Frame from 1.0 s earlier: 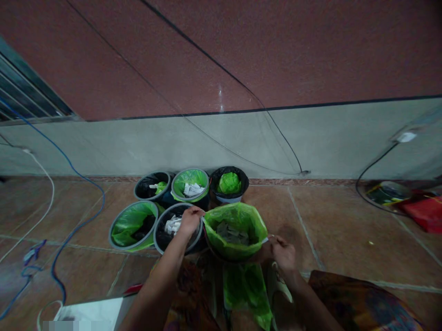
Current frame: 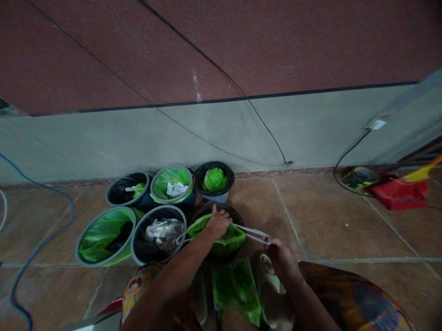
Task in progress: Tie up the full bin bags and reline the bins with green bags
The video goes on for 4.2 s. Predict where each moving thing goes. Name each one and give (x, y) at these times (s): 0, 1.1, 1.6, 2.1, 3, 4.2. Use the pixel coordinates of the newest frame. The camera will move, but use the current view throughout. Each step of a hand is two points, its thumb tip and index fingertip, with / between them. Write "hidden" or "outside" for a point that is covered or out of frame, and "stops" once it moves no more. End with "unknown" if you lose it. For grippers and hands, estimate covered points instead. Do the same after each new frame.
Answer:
left hand: (227, 225)/(231, 228) (187, 251)/(190, 247) (185, 234)/(189, 239) (177, 230)/(181, 237) (217, 232)/(219, 228) unknown

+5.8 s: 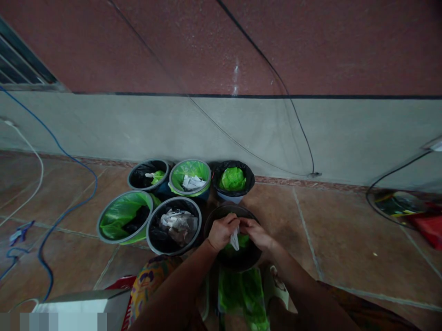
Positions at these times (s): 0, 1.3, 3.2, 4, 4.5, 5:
filled green bin bag with white drawstring: (237, 242) (237, 243) (237, 239) (234, 237) (236, 240) (299, 206)
left hand: (238, 229)/(240, 226) (242, 233)/(243, 229) (233, 224)/(235, 225) (227, 235)/(230, 223) (233, 226)/(234, 227) (285, 208)/(286, 180)

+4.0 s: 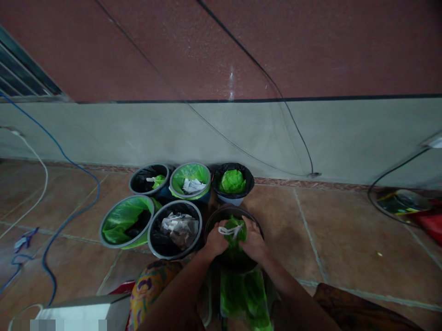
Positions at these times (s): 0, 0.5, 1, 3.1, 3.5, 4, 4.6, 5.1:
filled green bin bag with white drawstring: (235, 239) (236, 242) (295, 206) (265, 197) stops
empty green bin bag: (245, 295) (245, 295) (245, 295) (257, 310) (277, 312) (249, 271) (220, 296) outside
left hand: (227, 237)/(230, 225) (232, 227)/(233, 229) (279, 208)/(278, 181) (242, 320)/(242, 282) (234, 295)/(237, 292) unknown
right hand: (243, 240)/(243, 217) (239, 228)/(230, 220) (347, 144)/(339, 147) (251, 299)/(255, 310) (308, 276)/(302, 274) (319, 257)/(316, 253) (234, 278)/(230, 263) (244, 285)/(242, 288)

